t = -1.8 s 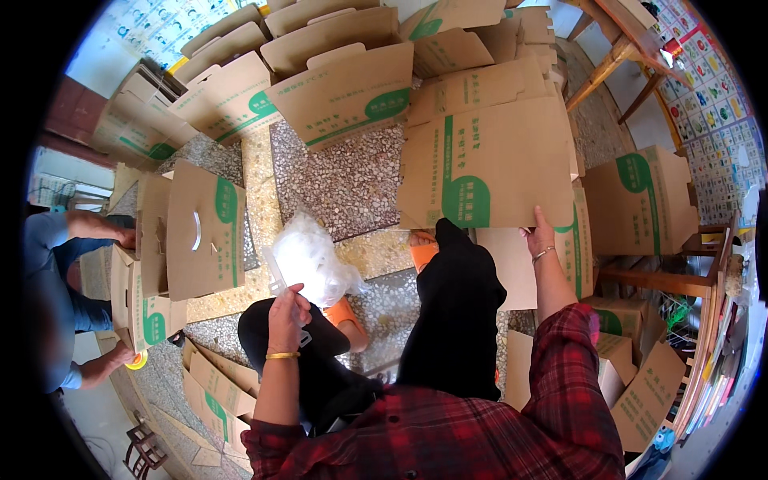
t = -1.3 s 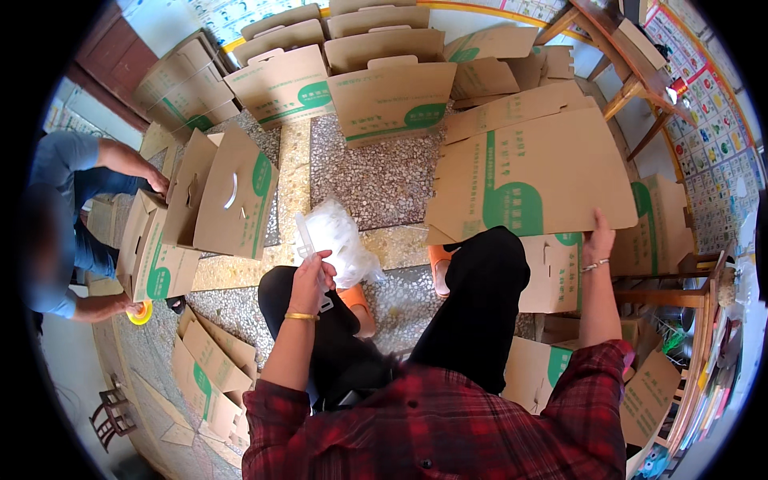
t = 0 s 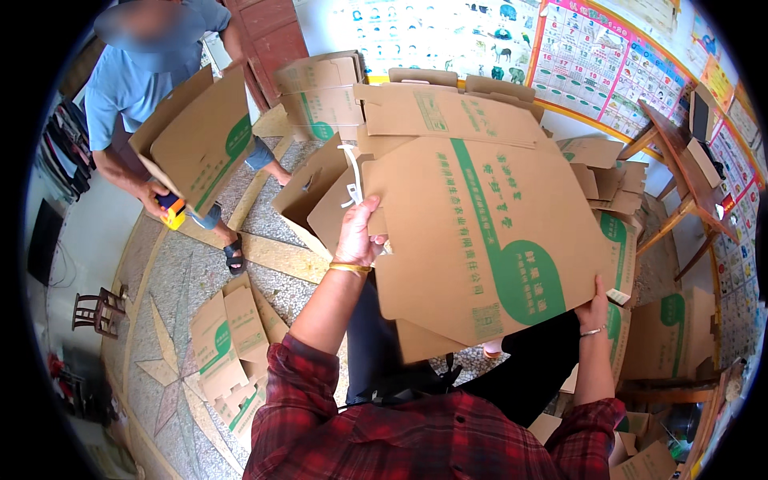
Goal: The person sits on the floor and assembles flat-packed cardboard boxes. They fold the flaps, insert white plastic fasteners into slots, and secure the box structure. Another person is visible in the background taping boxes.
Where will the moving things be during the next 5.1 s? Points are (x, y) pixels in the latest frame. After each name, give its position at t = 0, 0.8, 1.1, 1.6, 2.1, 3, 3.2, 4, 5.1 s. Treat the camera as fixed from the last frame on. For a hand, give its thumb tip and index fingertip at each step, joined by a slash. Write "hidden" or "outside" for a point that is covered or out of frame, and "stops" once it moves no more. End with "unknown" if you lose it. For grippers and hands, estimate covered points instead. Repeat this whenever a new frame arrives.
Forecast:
brown cardboard box with green print: (480, 222) (532, 183) (557, 172) (483, 259) (466, 231) (474, 226) (473, 229) (498, 221) (508, 237)
white plastic handle strap: (353, 172) (378, 213) (382, 202) hidden hidden hidden hidden (372, 179) (490, 105)
white plastic slotted backing plate: (355, 194) (377, 226) (382, 216) hidden hidden hidden hidden (379, 193) (473, 128)
left hand: (375, 199)/(385, 198) (390, 231)/(396, 229) (394, 223)/(403, 219) (416, 218)/(429, 221) (413, 224)/(423, 215) (448, 210)/(457, 202) (435, 210)/(445, 205) (406, 206)/(401, 204) (496, 160)/(464, 145)
right hand: (597, 275)/(586, 267) (616, 249)/(613, 236) (621, 246)/(622, 235) (525, 313)/(519, 297) (489, 340)/(481, 310) (490, 239)/(500, 207) (524, 228)/(530, 205) (590, 207)/(589, 200) (591, 179)/(583, 174)

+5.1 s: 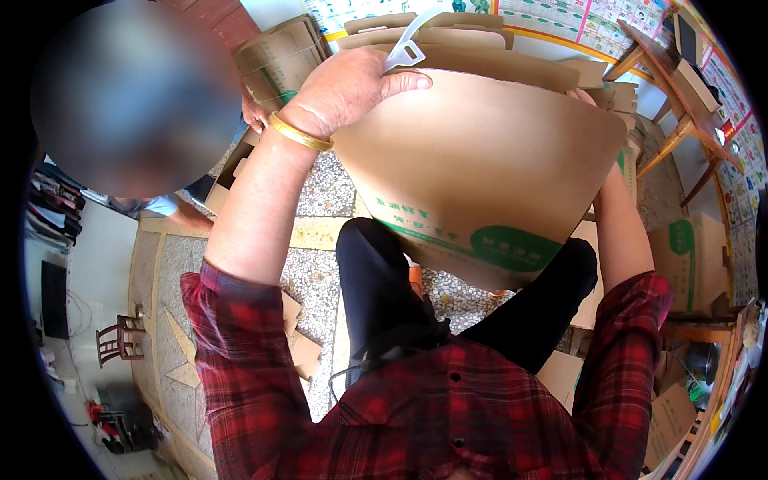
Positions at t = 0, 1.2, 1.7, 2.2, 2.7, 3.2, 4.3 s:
brown cardboard box with green print: (478, 168) (396, 127) (454, 136) (503, 201) (470, 196) (432, 214) (433, 230)
white plastic handle strap: (416, 26) (327, 47) (427, 17) (516, 142) hidden hidden hidden
white plastic slotted backing plate: (403, 55) (296, 93) (393, 77) (498, 174) (439, 230) (418, 227) hidden
left hand: (433, 84)/(402, 77) (316, 114)/(294, 134) (426, 120)/(405, 132) (500, 198)/(499, 196) (461, 205)/(477, 207) (438, 169)/(452, 183) (424, 193)/(449, 203)
right hand: (568, 95)/(558, 90) (539, 62)/(518, 67) (609, 77)/(585, 68) (580, 131)/(569, 128) (516, 113)/(510, 121) (456, 127)/(454, 125) (472, 243)/(474, 226)

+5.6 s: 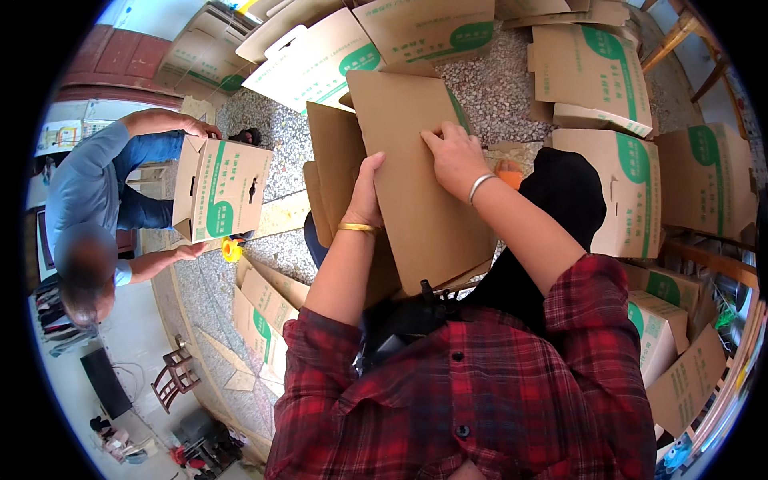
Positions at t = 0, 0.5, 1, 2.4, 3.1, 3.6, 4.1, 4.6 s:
brown cardboard box with green print: (402, 186) (398, 189) (398, 192) (395, 195) (389, 194) (390, 190) (385, 183) (386, 180)
white plastic handle strap: hidden hidden hidden hidden hidden hidden (344, 183) (337, 162)
left hand: (377, 153)/(408, 152) (368, 157)/(403, 154) (373, 160)/(406, 157) (378, 224)/(409, 216) (374, 234)/(401, 221) (373, 226)/(400, 217) (356, 213)/(377, 203) (348, 205)/(368, 192)
right hand: (442, 154)/(427, 138) (476, 242)/(458, 224) (457, 239)/(442, 215) (462, 263)/(447, 234) (451, 254)/(434, 224) (458, 262)/(438, 247) (463, 245)/(450, 232) (459, 240)/(451, 224)

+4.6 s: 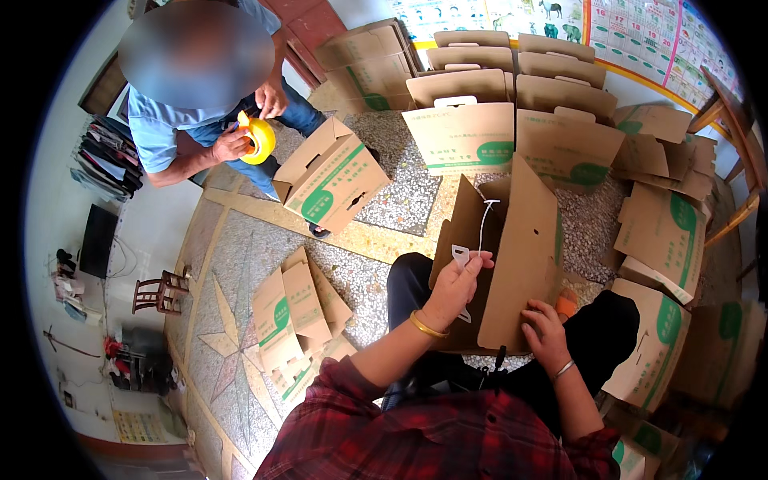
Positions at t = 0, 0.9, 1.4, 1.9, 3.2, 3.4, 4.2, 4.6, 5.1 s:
brown cardboard box with green print: (502, 258) (500, 253) (500, 253) (521, 257) (525, 255) (525, 253) (523, 262) (531, 272) (533, 273)
white plastic handle strap: (485, 226) (557, 283) (559, 284) (549, 283) (584, 255) (590, 262) (574, 256) (577, 256) (580, 252)
white plastic slotted backing plate: (462, 278) (531, 304) (510, 283) (486, 251) (518, 234) (525, 233) (542, 239) (559, 245) (565, 248)
left hand: (478, 260)/(491, 259) (528, 310)/(531, 292) (521, 290)/(526, 286) (511, 235)/(508, 235) (533, 244)/(537, 242) (540, 247)/(543, 241) (546, 232)/(561, 248) (557, 240)/(560, 235) (565, 246)/(570, 241)
right hand: (527, 328)/(529, 313) (556, 291)/(548, 276) (583, 279)/(575, 267) (546, 291)/(544, 280) (568, 248)/(568, 251) (567, 254)/(566, 259) (573, 257)/(575, 258) (582, 264)/(580, 258) (585, 260)/(581, 255)

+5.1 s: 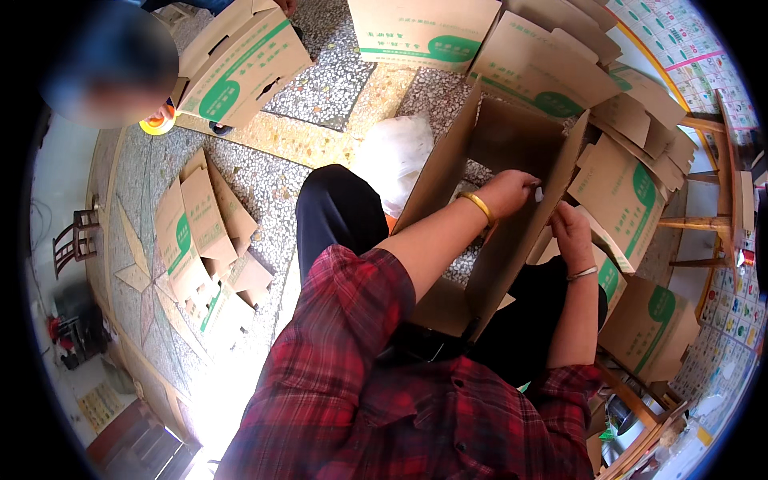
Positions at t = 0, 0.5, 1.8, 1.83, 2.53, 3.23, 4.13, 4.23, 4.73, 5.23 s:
brown cardboard box with green print: (490, 216) (488, 215) (483, 209) (483, 209) (479, 206) (474, 197) (463, 197) (465, 197) (470, 211) (478, 207)
white plastic handle strap: (547, 202) (547, 197) (544, 190) (544, 189) hidden hidden (519, 198) (521, 199) (516, 212) (528, 209)
left hand: (530, 188)/(536, 182) (534, 186)/(538, 185) (529, 183)/(528, 182) (529, 183)/(528, 183) (525, 204)/(520, 197) (518, 201)/(511, 194) (507, 182)/(511, 188) (506, 182)/(510, 186) (510, 211)/(513, 205) (497, 185)/(500, 183)
right hand: (551, 213)/(548, 205) (554, 210)/(551, 199) (549, 203)/(549, 196) (549, 203)/(549, 196) (535, 202)/(536, 201) (530, 201)/(532, 203) (519, 201)/(523, 206) (520, 201)/(524, 205) (515, 226)/(519, 228) (526, 230)/(519, 211)

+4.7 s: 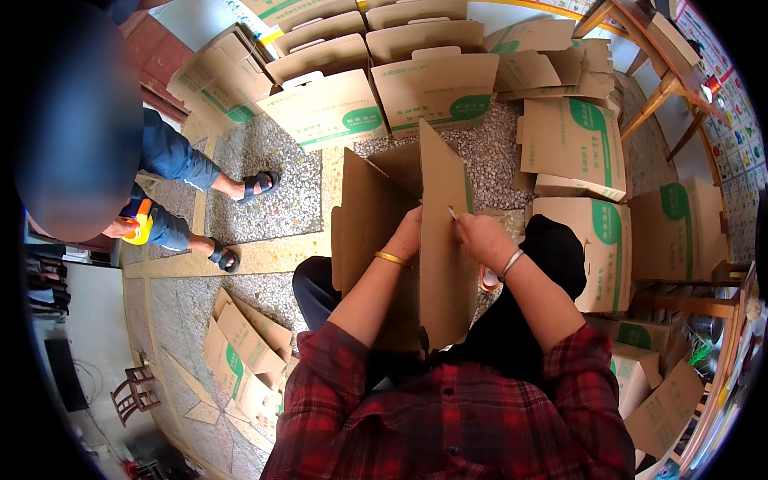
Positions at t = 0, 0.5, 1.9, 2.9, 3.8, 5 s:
brown cardboard box with green print: (408, 238) (414, 230) (399, 240) (394, 241) stops
white plastic handle strap: (455, 217) (455, 209) (433, 231) (422, 230) (425, 225) (428, 223)
left hand: (444, 220)/(447, 213) (433, 206)/(436, 203) (392, 250)/(402, 244) (394, 249)/(408, 243) (407, 254)/(409, 245) (409, 252)/(413, 246)
right hand: (460, 228)/(466, 228) (464, 226)/(450, 215) (436, 265)/(433, 262) (434, 267)/(425, 260) (431, 268)/(424, 258) (428, 252)/(421, 244)

